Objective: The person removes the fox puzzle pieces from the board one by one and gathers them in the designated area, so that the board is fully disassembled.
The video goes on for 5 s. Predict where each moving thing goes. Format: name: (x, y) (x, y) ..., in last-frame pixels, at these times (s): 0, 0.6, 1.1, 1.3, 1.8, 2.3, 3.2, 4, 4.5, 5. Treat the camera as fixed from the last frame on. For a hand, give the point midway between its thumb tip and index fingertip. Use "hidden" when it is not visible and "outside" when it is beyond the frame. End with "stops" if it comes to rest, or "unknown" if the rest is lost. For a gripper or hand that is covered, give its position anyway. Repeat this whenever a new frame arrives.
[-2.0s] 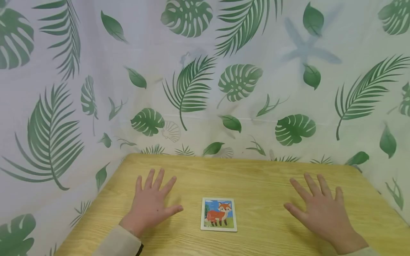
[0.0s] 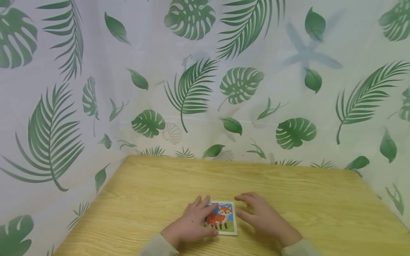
puzzle piece with fox face and sky corner: (227, 209) (227, 211) (226, 212) (227, 212) (227, 212) (227, 211) (269, 206) (281, 207) (282, 209) (282, 211)
right hand: (238, 198) (231, 204) (230, 205) (231, 205) (231, 203) (236, 199) (268, 192) (279, 195) (280, 197) (281, 200)

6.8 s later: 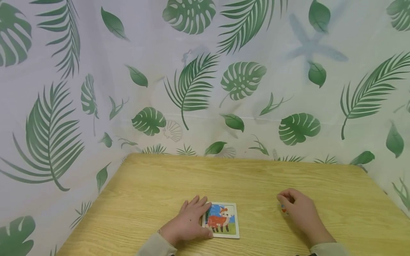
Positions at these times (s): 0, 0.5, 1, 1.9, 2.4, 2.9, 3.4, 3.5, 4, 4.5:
blue puzzle piece with orange fox ear: (220, 209) (220, 209) (220, 209) (220, 209) (220, 209) (218, 209) (219, 208) (219, 208) (219, 209) (229, 204)
right hand: (276, 190) (259, 193) (241, 198) (227, 202) (227, 203) (225, 203) (226, 201) (226, 201) (225, 198) (234, 193)

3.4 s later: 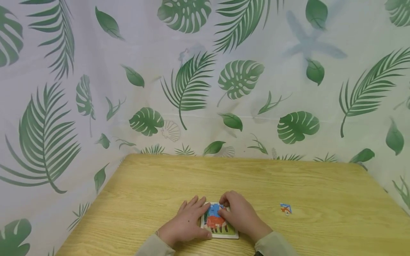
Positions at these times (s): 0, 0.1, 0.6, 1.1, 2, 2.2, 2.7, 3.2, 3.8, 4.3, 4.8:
blue puzzle piece with orange fox ear: (218, 208) (218, 208) (218, 209) (228, 204) (258, 200) (264, 201) (267, 204) (268, 209) (266, 206) stops
right hand: (224, 201) (224, 201) (224, 197) (233, 193) (260, 190) (266, 190) (267, 194) (267, 196) (265, 197) (266, 198) (266, 195)

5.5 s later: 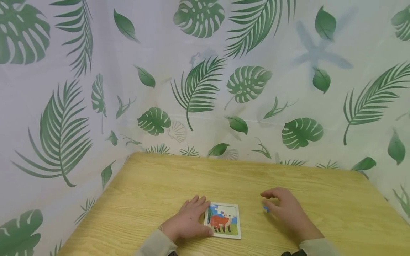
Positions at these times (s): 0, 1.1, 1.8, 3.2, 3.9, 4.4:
blue corner puzzle piece with treetop: (212, 209) (212, 209) (212, 209) (212, 209) (214, 207) (229, 206)
right hand: (263, 192) (225, 201) (222, 204) (220, 204) (218, 200) (233, 194)

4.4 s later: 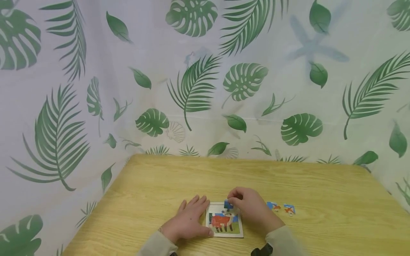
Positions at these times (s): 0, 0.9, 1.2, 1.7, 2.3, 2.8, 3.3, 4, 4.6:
blue corner puzzle piece with treetop: (229, 205) (253, 203) stops
puzzle piece with fox chest: (233, 219) (233, 219) (233, 219) (233, 219) (233, 219) (233, 219) (233, 219) (225, 216) (223, 216)
right hand: (233, 193) (254, 192) (255, 194) (255, 195) (255, 192) (242, 196) (231, 209) stops

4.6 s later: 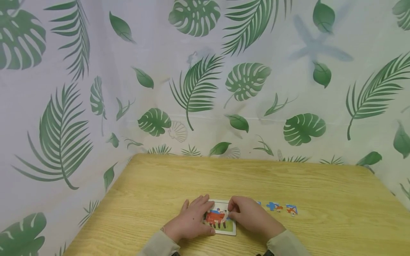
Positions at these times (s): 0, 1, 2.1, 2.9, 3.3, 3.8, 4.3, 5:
puzzle piece with fox chest: (226, 216) (224, 215) (259, 207) (286, 217) (297, 222) stops
right hand: (233, 206) (232, 202) (264, 197) (288, 204) (297, 209) (295, 210) (295, 211) (283, 205)

